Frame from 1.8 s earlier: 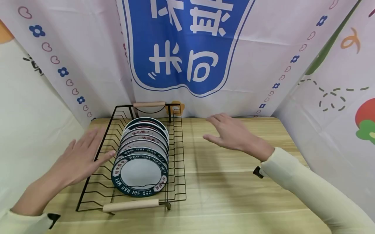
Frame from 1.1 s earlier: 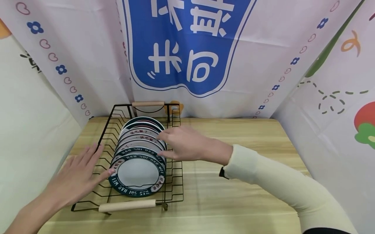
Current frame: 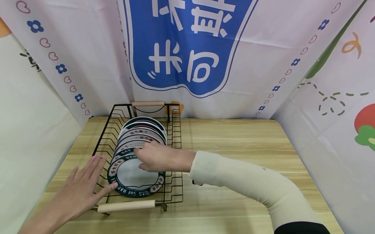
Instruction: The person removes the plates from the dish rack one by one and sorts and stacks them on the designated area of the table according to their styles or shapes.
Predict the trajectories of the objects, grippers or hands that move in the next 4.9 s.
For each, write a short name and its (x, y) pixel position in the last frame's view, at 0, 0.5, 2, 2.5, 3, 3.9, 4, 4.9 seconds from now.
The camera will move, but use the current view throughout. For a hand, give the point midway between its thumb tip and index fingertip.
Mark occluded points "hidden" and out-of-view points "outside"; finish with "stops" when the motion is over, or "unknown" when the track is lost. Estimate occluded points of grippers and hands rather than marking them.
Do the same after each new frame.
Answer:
white plate with green lettered rim: (137, 174) (137, 175) (140, 160) (145, 144) (155, 125) (189, 100) (192, 100) (213, 115)
right hand: (134, 162) (135, 159) (144, 147) (152, 130) (167, 114) (201, 98) (204, 99) (221, 117)

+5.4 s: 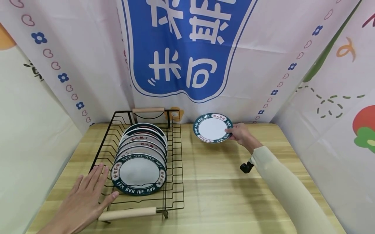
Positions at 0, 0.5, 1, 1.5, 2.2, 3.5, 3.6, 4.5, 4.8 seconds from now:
white plate with green lettered rim: (213, 128) (209, 133) (206, 137) (205, 137) stops
right hand: (221, 130) (216, 136) (213, 138) (213, 140) (213, 143) (210, 133) (205, 133) (171, 136) (155, 145)

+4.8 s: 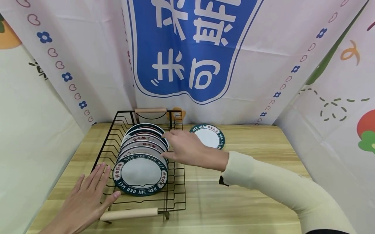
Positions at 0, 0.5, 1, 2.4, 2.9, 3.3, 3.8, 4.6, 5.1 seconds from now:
white plate with green lettered rim: (140, 173) (140, 173) (140, 173) (140, 173) (143, 170) (144, 168) (147, 158) (167, 130) (190, 114)
right hand: (157, 146) (140, 157) (136, 160) (139, 160) (143, 159) (146, 156) (150, 148) (173, 123) (197, 110)

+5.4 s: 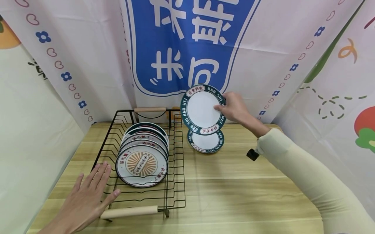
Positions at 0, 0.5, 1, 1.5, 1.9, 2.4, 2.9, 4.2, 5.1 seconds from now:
white plate with green lettered rim: (203, 109) (215, 115) (215, 127) (214, 132) (214, 135) (210, 135) (204, 135) (200, 138) (200, 138)
right hand: (210, 106) (222, 114) (223, 126) (222, 131) (223, 134) (220, 137) (214, 139) (201, 130) (142, 145)

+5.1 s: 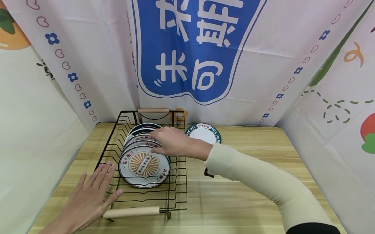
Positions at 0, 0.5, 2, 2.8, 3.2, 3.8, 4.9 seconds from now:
white plate with orange sunburst: (144, 165) (144, 165) (144, 159) (162, 137) (186, 123) (229, 110) (250, 134)
right hand: (145, 145) (137, 151) (142, 150) (164, 128) (192, 116) (234, 105) (255, 132)

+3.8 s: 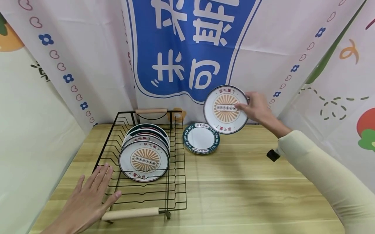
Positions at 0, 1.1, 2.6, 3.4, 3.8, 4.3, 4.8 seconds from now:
white plate with orange sunburst: (226, 109) (248, 133) (246, 138) stops
right hand: (231, 104) (253, 131) (253, 142) (252, 140) (230, 127) (177, 132) (145, 143)

